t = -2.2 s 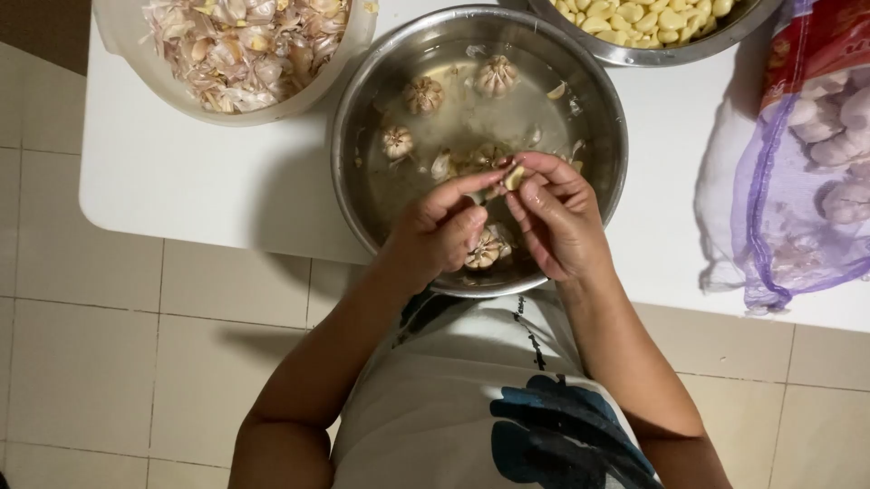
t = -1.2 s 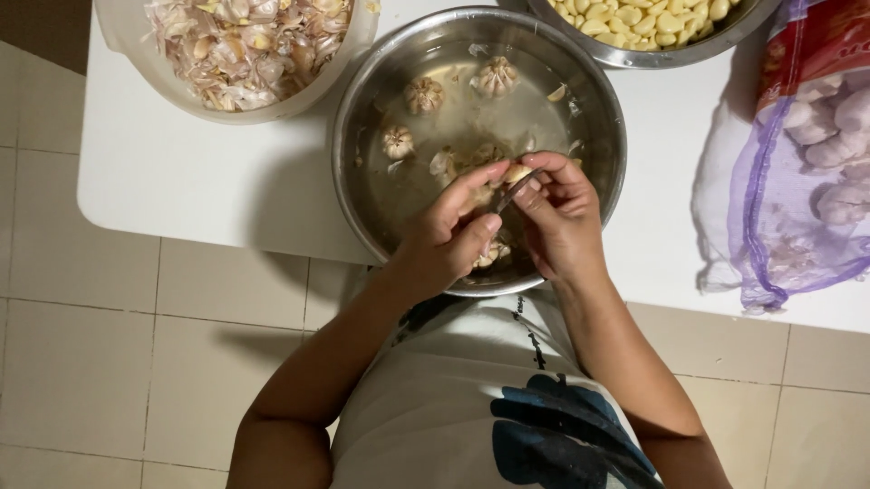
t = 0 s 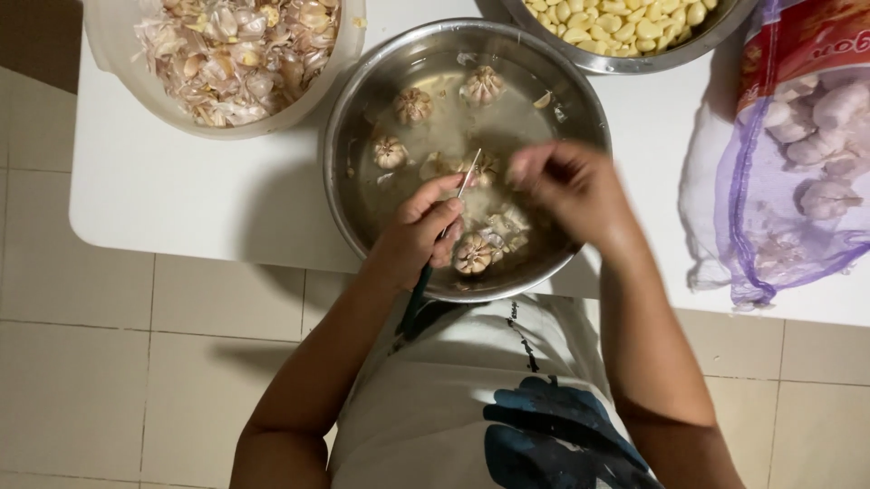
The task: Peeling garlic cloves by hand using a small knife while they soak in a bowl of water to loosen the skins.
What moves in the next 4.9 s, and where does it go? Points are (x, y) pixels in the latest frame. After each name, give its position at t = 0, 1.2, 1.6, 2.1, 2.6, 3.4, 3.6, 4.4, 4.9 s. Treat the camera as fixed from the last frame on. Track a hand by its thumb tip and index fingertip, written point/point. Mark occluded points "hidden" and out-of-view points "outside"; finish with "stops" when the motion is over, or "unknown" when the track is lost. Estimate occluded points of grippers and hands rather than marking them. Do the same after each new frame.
small knife with dark green handle: (440, 239) (455, 221) (457, 218) (461, 222) (463, 225) (460, 238) (465, 224) (436, 243) (458, 232)
garlic clove: hidden (497, 156) (495, 182) (496, 184) (497, 185) (497, 185) (496, 186) (499, 180) (500, 179)
left hand: (454, 204)/(465, 179) (468, 213)/(476, 176) (474, 213)/(476, 161) (475, 220)/(485, 179) (477, 220)/(489, 187) (474, 203)/(480, 186) (480, 207)/(484, 186) (450, 183)/(457, 161) (478, 209)/(485, 169)
right hand: (515, 176)/(521, 172) (501, 169)/(518, 140) (493, 181)/(496, 168) (499, 186)/(505, 161) (497, 193)/(508, 158) (490, 191)/(521, 140) (498, 190)/(517, 143) (509, 184)/(501, 168) (507, 184)/(506, 170)

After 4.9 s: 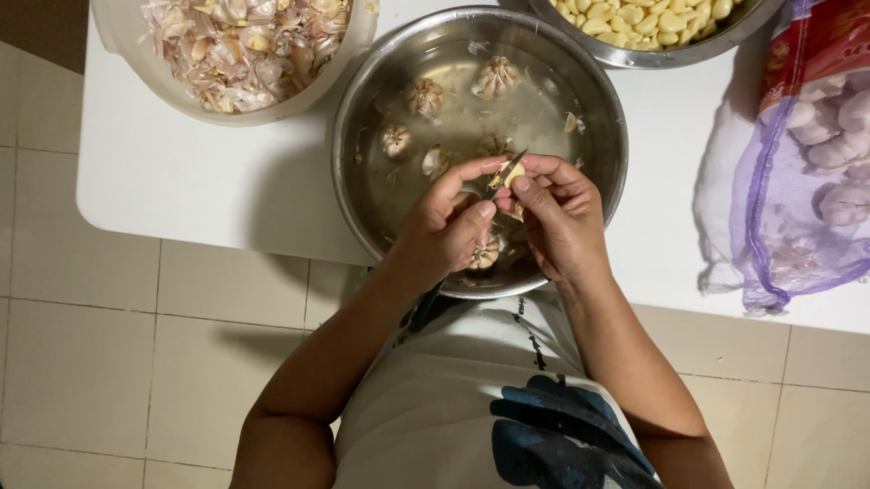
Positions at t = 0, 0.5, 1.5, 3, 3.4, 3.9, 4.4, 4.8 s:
small knife with dark green handle: (469, 228) (463, 235) (462, 249) (389, 200) (368, 194) (385, 198) (400, 199) (434, 185)
small partial garlic bulb: (396, 140) (396, 140) (396, 140) (396, 140) (396, 140) (438, 188) (476, 173) (475, 155)
left hand: (491, 205)/(499, 164) (480, 200)/(497, 166) (488, 217)/(507, 184) (405, 157)/(406, 109) (378, 153)/(381, 114) (404, 159)/(407, 151) (437, 174)/(424, 133) (476, 171)/(468, 160)
right hand: (520, 180)/(520, 165) (522, 181)/(524, 160) (530, 173)/(518, 155) (499, 150)/(489, 127) (426, 162)/(408, 145) (452, 207)/(439, 167) (490, 196)/(488, 158) (477, 186)/(487, 131)

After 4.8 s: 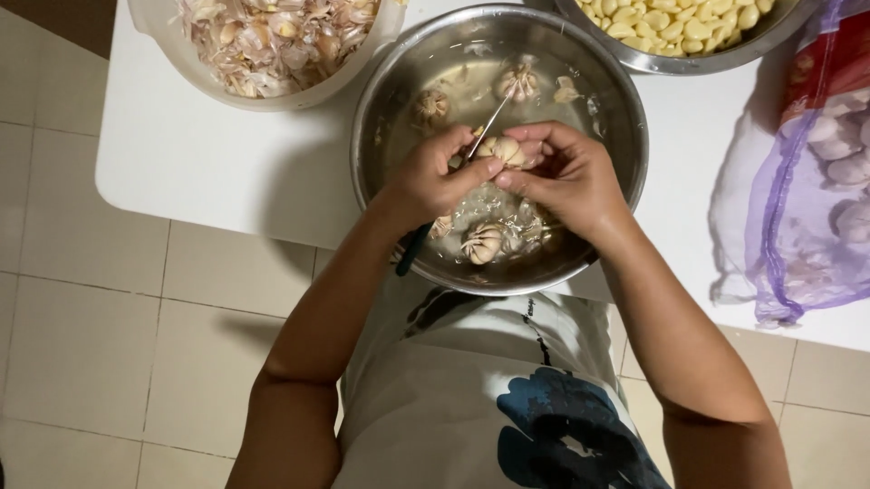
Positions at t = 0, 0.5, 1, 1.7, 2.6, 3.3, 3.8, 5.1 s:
small knife with dark green handle: (455, 181) (459, 184) (446, 198) (500, 188) (495, 195) (469, 229) (467, 229) (489, 229)
small partial garlic bulb: (500, 152) (506, 159) (480, 173) hidden hidden hidden hidden hidden
garlic clove: hidden hidden hidden (540, 152) (531, 163) (527, 170) (529, 178) (543, 168)
left hand: (499, 169)/(491, 157) (489, 158)/(485, 168) (480, 176)/(462, 168) (517, 191)/(528, 142) (512, 190)/(523, 160) (498, 181)/(512, 163) (492, 176)/(506, 156) (511, 196)/(530, 166)
right hand: (500, 183)/(512, 130) (523, 166)/(516, 135) (508, 193)/(500, 183) (542, 152)/(542, 137) (525, 162)/(527, 151) (541, 173)/(535, 157) (541, 188)/(540, 158) (543, 182)/(553, 159)

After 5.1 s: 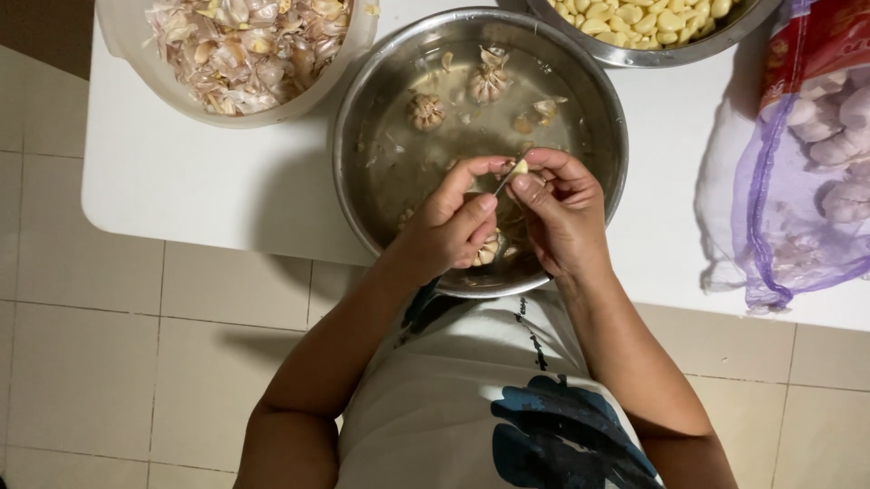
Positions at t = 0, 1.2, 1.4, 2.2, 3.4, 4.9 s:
small knife with dark green handle: (469, 231) (434, 208) (431, 206) (295, 130) (452, 195) (458, 179)
small partial garlic bulb: hidden (463, 174) (463, 174) (472, 164) (489, 180) hidden
garlic clove: hidden hidden hidden hidden (511, 176) (502, 160)
left hand: (488, 197)/(506, 166) (446, 171)/(456, 138) (442, 168)/(451, 138) (299, 93)/(269, 11) (495, 173)/(498, 162) (498, 169)/(493, 156)

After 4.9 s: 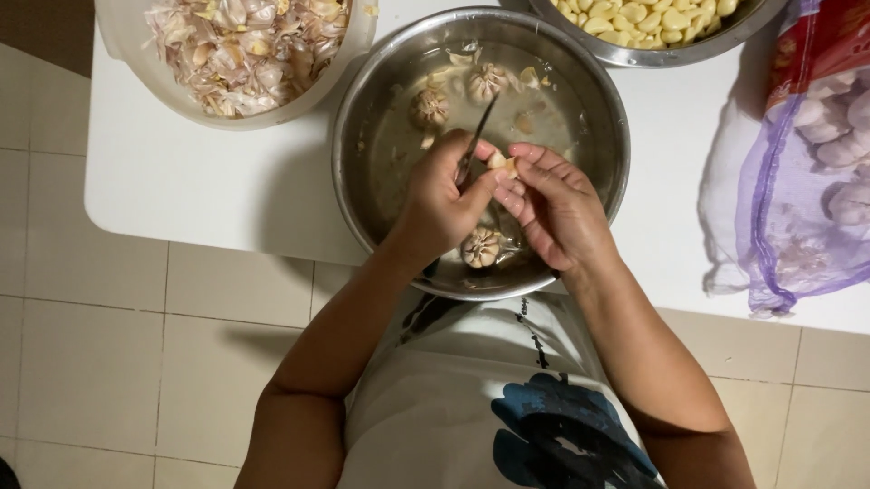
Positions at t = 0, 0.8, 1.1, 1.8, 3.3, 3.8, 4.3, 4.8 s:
small knife with dark green handle: (458, 183) (488, 198) (489, 198) (487, 208) (490, 201) (471, 238) (488, 206) (489, 210)
garlic clove: (503, 164) (523, 157) (523, 157) (526, 164) (528, 164) (529, 163) (525, 165) (532, 171)
left hand: (498, 173)/(493, 161) (506, 192)/(516, 140) (506, 199)/(515, 150) (497, 195)/(514, 170) (505, 190)/(517, 166) (493, 184)/(505, 158) (507, 206)/(520, 161) (503, 205)/(522, 181)
right hand: (522, 163)/(511, 150) (535, 159)/(526, 143) (532, 163)/(523, 149) stops

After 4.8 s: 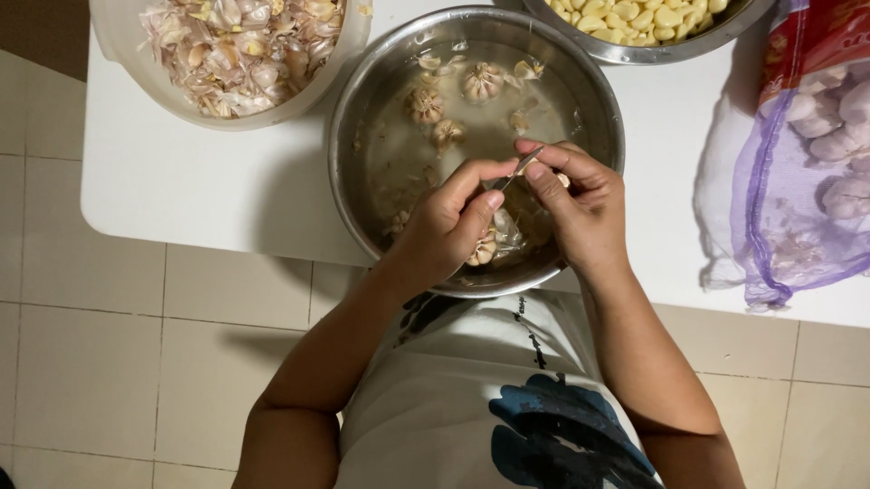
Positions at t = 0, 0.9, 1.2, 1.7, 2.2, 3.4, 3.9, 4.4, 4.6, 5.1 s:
small knife with dark green handle: (484, 204) (471, 232) (478, 225) (456, 231) (486, 222) (251, 85) (258, 80) (454, 201) (481, 191) (484, 190)
left hand: (498, 198)/(517, 175) (493, 192)/(509, 163) (497, 195)/(513, 165) (479, 188)/(492, 149) (500, 205)/(517, 164) (240, 21)/outside (244, 15)/outside (485, 173)/(497, 119) (498, 189)/(508, 135) (499, 193)/(512, 140)
right hand: (525, 165)/(522, 144) (529, 169)/(525, 149) (527, 168)/(519, 143) (525, 176)/(525, 148) (533, 176)/(529, 156) outside (526, 150)/(514, 154) (516, 146)/(516, 121) (528, 147)/(524, 117) (537, 153)/(534, 142)

